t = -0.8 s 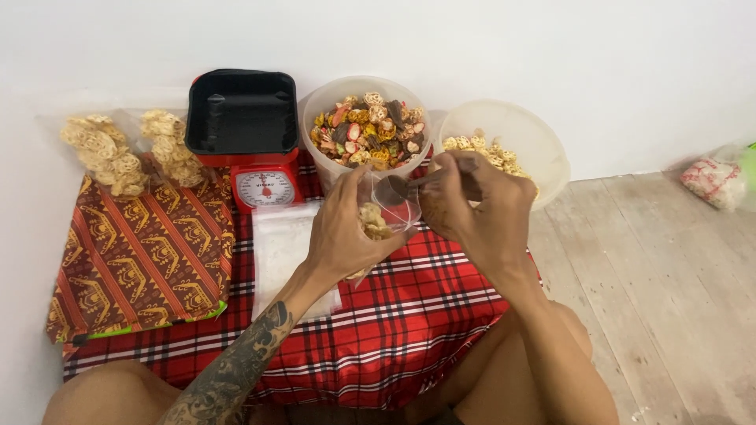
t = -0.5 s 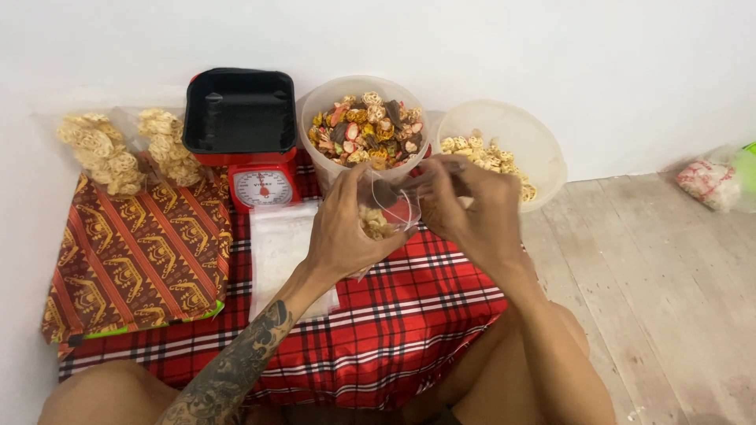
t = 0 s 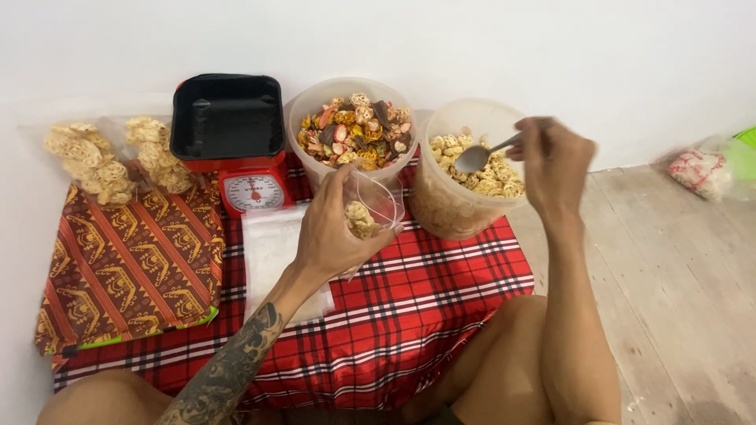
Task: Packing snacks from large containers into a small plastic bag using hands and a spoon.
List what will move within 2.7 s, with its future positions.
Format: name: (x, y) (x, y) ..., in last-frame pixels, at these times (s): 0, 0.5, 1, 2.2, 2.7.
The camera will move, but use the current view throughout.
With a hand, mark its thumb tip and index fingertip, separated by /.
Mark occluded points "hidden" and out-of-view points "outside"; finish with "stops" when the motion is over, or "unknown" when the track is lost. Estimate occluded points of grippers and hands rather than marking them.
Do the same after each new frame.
metal spoon: (501, 146) (486, 155) (501, 151) (408, 182) (406, 192)
spoonful of pale round crackers: hidden hidden (455, 164) (367, 219) (367, 220)
right hand: (525, 121)/(516, 130) (506, 136)/(498, 144) (537, 131)/(526, 138) (419, 166)/(414, 162) (411, 176)/(401, 179)

